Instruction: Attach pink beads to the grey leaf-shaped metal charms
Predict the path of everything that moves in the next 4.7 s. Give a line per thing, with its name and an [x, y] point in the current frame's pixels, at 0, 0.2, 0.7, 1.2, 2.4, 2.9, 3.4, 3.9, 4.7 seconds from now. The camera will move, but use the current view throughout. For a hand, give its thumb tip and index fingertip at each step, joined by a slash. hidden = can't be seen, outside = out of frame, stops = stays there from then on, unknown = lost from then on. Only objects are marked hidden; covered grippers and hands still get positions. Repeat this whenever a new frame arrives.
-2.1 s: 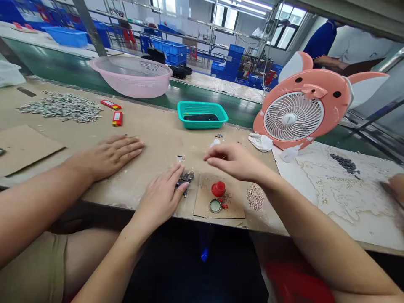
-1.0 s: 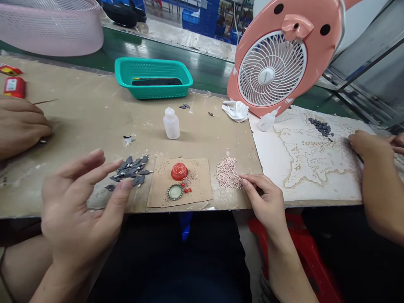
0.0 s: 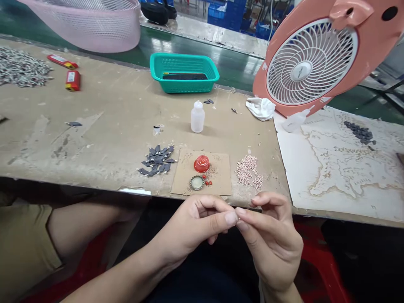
grey leaf-shaped metal charm: hidden hidden hidden hidden hidden [145, 178] [142, 180] [144, 183] [191, 196]
tiny pink bead: [238, 218] [234, 218] [231, 218] [229, 220] [220, 187] [206, 168] [204, 167] [204, 166] [208, 187]
left hand: [242, 217]/[237, 227] [242, 216]/[230, 225] [234, 212]/[230, 229] [230, 217]/[233, 231] [133, 175]/[136, 170] [135, 176]/[131, 175] [130, 180]/[131, 165] [131, 180]/[130, 176] [186, 197]/[182, 186]
right hand: [240, 221]/[242, 214] [238, 221]/[238, 212] [236, 225]/[231, 212] [234, 223]/[230, 215] [225, 188]/[222, 189] [212, 166]/[209, 167] [210, 165]/[211, 166] [208, 166]/[209, 166] [211, 187]/[208, 186]

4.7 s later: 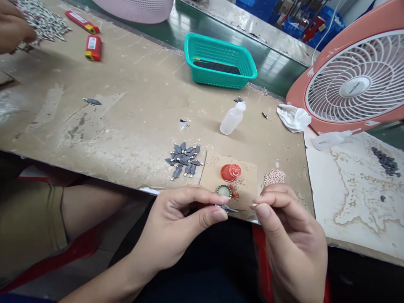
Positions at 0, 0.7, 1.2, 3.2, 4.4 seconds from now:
grey leaf-shaped metal charm: [226, 209] [232, 219] [233, 218] [141, 148] [141, 148]
tiny pink bead: [253, 205] [244, 222] [245, 220] hidden hidden
tiny pink bead: hidden hidden hidden [298, 202] [252, 185]
left hand: [226, 212]/[233, 205] [238, 225]/[251, 220] [241, 224]/[256, 222] unknown
right hand: [256, 206]/[255, 206] [250, 225]/[250, 223] [252, 221]/[251, 222] [304, 205]/[299, 203] [259, 188]/[255, 191]

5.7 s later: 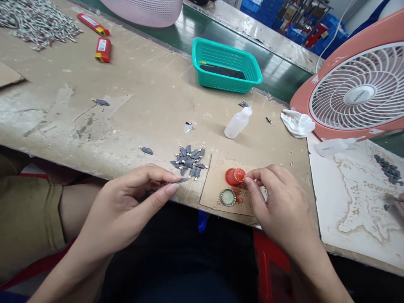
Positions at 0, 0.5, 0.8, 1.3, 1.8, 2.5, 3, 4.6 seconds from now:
grey leaf-shaped metal charm: [182, 181] [204, 194] [231, 218] [235, 227] [235, 226] [233, 229] [235, 232] [151, 150]
tiny pink bead: [243, 178] [258, 193] [263, 220] [257, 234] [255, 234] [254, 238] [256, 239] hidden
left hand: [173, 187]/[178, 184] [205, 201]/[204, 195] [243, 225]/[236, 222] [252, 236]/[245, 237] [251, 236]/[247, 237] [247, 237]/[250, 248] [246, 239]/[250, 247] unknown
right hand: [248, 180]/[248, 182] [263, 191]/[258, 198] [266, 217]/[263, 223] [268, 235]/[262, 244] [263, 236]/[260, 240] [262, 239]/[258, 246] [261, 243]/[258, 238] [307, 225]/[302, 224]

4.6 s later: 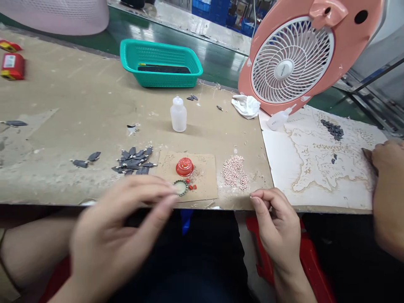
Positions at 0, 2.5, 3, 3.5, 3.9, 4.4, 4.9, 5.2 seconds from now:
grey leaf-shaped metal charm: hidden hidden hidden [112, 197] [127, 186] [132, 188] stops
tiny pink bead: [251, 196] hidden hidden hidden [197, 171] [189, 171] stops

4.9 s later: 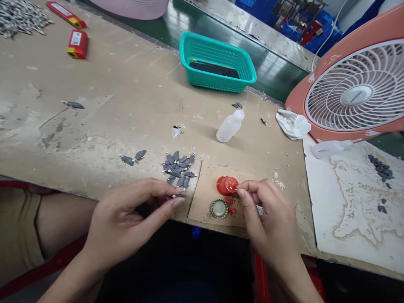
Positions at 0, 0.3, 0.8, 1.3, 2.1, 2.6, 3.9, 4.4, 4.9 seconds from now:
grey leaf-shaped metal charm: [180, 195] [180, 195] [180, 192] [216, 229] [233, 251] [233, 249] [218, 231] [177, 194] [129, 150]
tiny pink bead: [235, 191] [235, 191] [238, 190] [257, 228] [249, 268] [249, 267] hidden hidden hidden
left hand: [175, 200]/[180, 197] [176, 200]/[179, 197] [174, 199]/[178, 196] [217, 240]/[227, 239] [248, 272]/[252, 274] [247, 272]/[255, 279] [217, 246]/[227, 247] unknown
right hand: [243, 192]/[237, 194] [241, 193]/[237, 193] [244, 192]/[239, 194] [261, 226]/[254, 231] [254, 272]/[253, 278] [255, 268]/[252, 270] [255, 251]/[252, 244] [290, 223]/[286, 215] [299, 226]/[293, 221]

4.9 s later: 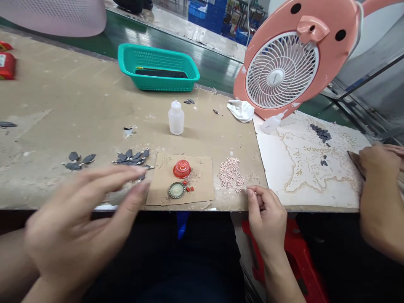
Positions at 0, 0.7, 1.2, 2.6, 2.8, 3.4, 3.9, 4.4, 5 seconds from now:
grey leaf-shaped metal charm: hidden hidden hidden [114, 202] [136, 210] [178, 221] [183, 222] [183, 223] [189, 221]
tiny pink bead: [246, 189] [204, 216] [195, 182] [185, 175] [192, 179] [189, 218] [189, 219] [187, 220] [192, 219]
left hand: [147, 195]/[140, 173] [201, 215]/[200, 228] [118, 180]/[119, 182] [113, 202]/[113, 201] [134, 211]/[129, 210] [181, 226]/[172, 219] [186, 226]/[177, 219] [186, 225]/[181, 224] [187, 224]/[189, 225]
right hand: [250, 192]/[247, 190] [208, 220]/[206, 218] [197, 184]/[197, 186] [188, 175]/[188, 177] [195, 177]/[194, 179] [194, 218]/[189, 220] [195, 221]/[190, 222] [193, 221]/[187, 223] [196, 220]/[191, 219]

